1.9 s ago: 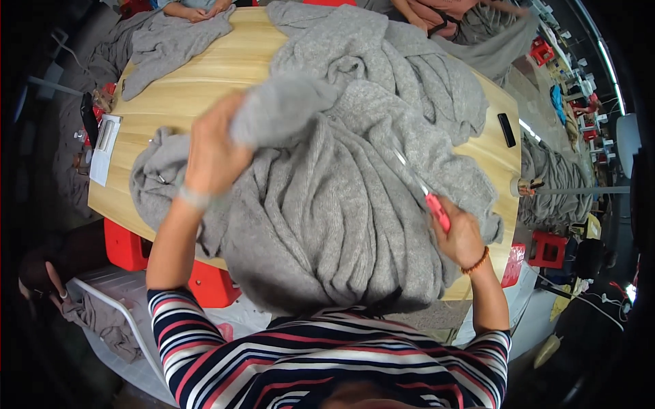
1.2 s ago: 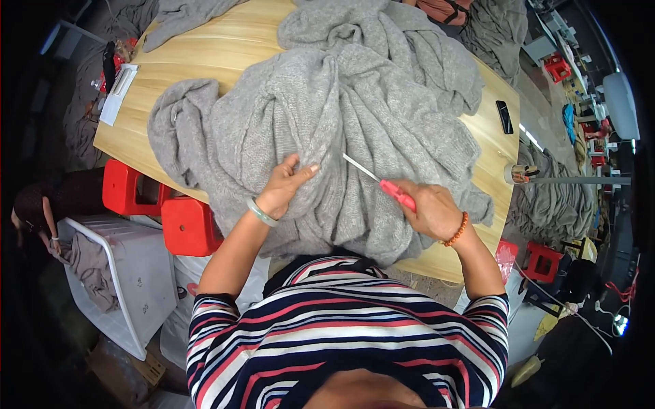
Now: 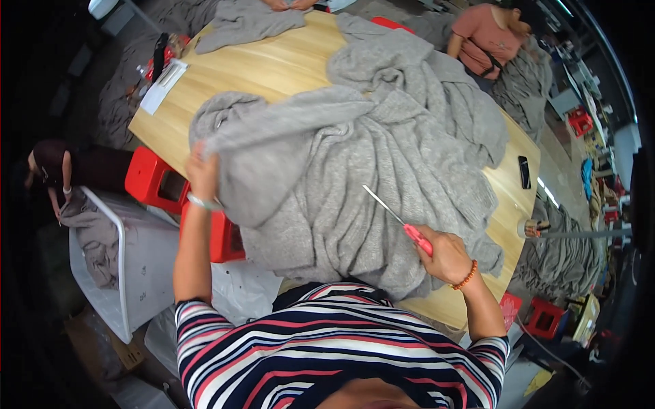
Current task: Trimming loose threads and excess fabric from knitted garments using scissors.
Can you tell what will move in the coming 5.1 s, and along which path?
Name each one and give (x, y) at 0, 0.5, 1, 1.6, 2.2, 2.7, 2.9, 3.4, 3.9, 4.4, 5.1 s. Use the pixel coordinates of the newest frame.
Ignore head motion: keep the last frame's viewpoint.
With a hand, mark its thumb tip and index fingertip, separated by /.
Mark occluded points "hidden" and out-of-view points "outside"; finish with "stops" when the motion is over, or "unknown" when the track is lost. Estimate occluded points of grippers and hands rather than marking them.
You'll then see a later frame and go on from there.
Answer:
red-handled trimming tool: (412, 234) (398, 208) (402, 201) (417, 210) (440, 226) (381, 166) (368, 171) (363, 172) (430, 166) (461, 230) (454, 262)
gray knit sweater: (256, 143) (249, 133) (272, 49) (309, 47) stops
gray knit sweater: (333, 204) (333, 204) (333, 204) (304, 191) (317, 207) (312, 206) (328, 210) (304, 211) (332, 194) (327, 182) (334, 187)
left hand: (218, 156)/(214, 148) (217, 154)/(208, 157) outside (264, 175)/(263, 166) (310, 202)/(289, 171) (371, 212)/(358, 190) (281, 202)/(266, 188) (219, 212)/(218, 211) (378, 127)/(373, 95) (351, 228)/(355, 209) (398, 218)/(402, 203)
right hand: (418, 248)/(413, 232) (401, 219)/(398, 202) (401, 212)/(403, 195) (417, 217)/(418, 201) (438, 237)/(439, 219) (373, 189)/(381, 166) (365, 189)/(374, 162) (363, 191)/(372, 164) (419, 180)/(430, 161) (457, 239)/(466, 221) (452, 278)/(455, 257)

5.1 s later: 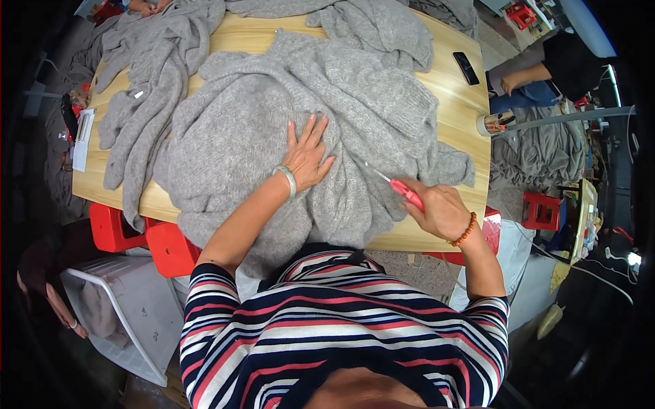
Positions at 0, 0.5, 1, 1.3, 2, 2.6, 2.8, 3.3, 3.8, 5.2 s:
red-handled trimming tool: (401, 189) (415, 169) (408, 211) (393, 149) (215, 86) outside (479, 41) (352, 68) (356, 40) (340, 180)
gray knit sweater: (251, 153) (254, 144) (245, 151) (232, 151) (226, 153) (235, 113) (257, 130) (268, 155) (269, 139) (241, 159)
left hand: (326, 160)/(326, 142) (325, 146)/(335, 137) (327, 150)/(329, 125) (234, 128)/(241, 117) (227, 143)/(218, 124) (197, 122)/(194, 107) (159, 187)/(160, 174) (305, 164)/(308, 120) (295, 131)/(310, 98) (243, 170)/(235, 156)
right hand: (405, 208)/(400, 182) (413, 188)/(413, 161) (411, 227)/(409, 204) (387, 163)/(383, 135) (226, 99)/(224, 84) (357, 27)/outside (442, 61)/(442, 24) (356, 92)/(355, 68) (355, 64)/(357, 43) (344, 197)/(340, 172)

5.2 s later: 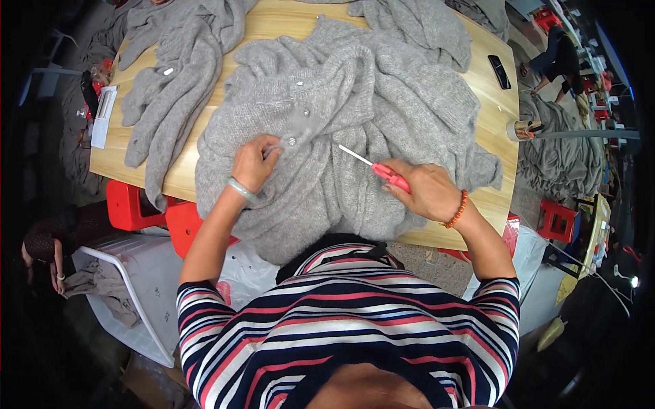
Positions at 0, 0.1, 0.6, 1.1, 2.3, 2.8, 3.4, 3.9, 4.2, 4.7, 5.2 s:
red-handled trimming tool: (385, 173) (373, 190) (385, 178) (420, 166) (346, 98) (344, 102) (406, 131) (308, 117) (265, 110) (459, 114) (438, 166)
gray knit sweater: (281, 143) (281, 144) (283, 137) (279, 127) (229, 20) (225, 14) stops
gray knit sweater: (167, 100) (167, 100) (167, 100) (167, 100) (167, 100) (162, 110) (295, 165) (290, 164) (289, 149) (325, 154) (334, 164)
left hand: (281, 154)/(273, 140) (284, 148)/(281, 144) (316, 150)/(303, 114) (272, 87)/(276, 82) (188, 77)/(169, 56) (156, 116)/(146, 101) (291, 182)/(276, 144) (324, 207)/(332, 197) (332, 209)/(347, 203) (249, 166)/(251, 143) (357, 212)/(358, 185)
right hand: (389, 190)/(385, 165) (380, 203)/(373, 180) (387, 196)/(383, 171) (413, 179)/(415, 155) (338, 107)/(343, 92) (339, 113)/(338, 96) (402, 145)/(404, 122) (312, 147)/(303, 113) (277, 138)/(266, 109) (443, 138)/(451, 96) (436, 183)/(439, 156)

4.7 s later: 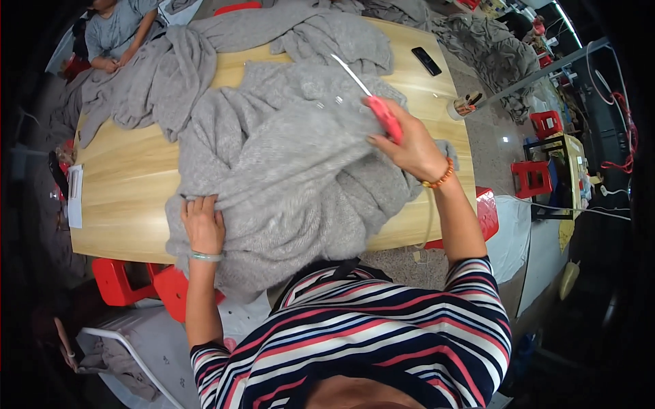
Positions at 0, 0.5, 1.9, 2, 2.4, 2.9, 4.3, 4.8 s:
red-handled trimming tool: (382, 115) (384, 168) (344, 146) (341, 144) (334, 142) stops
gray knit sweater: (281, 189) (295, 196) (244, 215) stops
left hand: (216, 216)/(212, 194) (315, 230)/(309, 206) (299, 203)/(278, 174) (286, 207)/(260, 182) (276, 213)/(254, 191) (275, 212)/(253, 184) unknown
right hand: (373, 141)/(370, 101) (387, 184)/(382, 159) (346, 158)/(340, 136) (345, 158)/(340, 135) (341, 155)/(337, 134) (344, 144)/(339, 130) stops

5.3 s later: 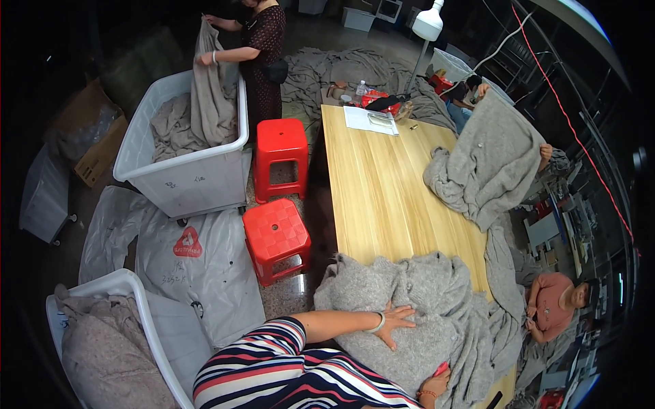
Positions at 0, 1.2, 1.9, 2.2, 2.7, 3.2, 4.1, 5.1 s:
red-handled trimming tool: (442, 369) (441, 369) (438, 369) (437, 373) (431, 376) (428, 374) (439, 371) (442, 367)
gray knit sweater: (212, 90) (212, 90) (212, 90) (212, 90) (411, 215) (383, 203) stops
right hand: (441, 376)/(448, 369) (438, 377)/(448, 368) (433, 378)/(445, 369) (432, 380)/(445, 370) (427, 381)/(441, 373) (424, 380)/(438, 372) (440, 376)/(446, 369) (439, 368)/(444, 369)

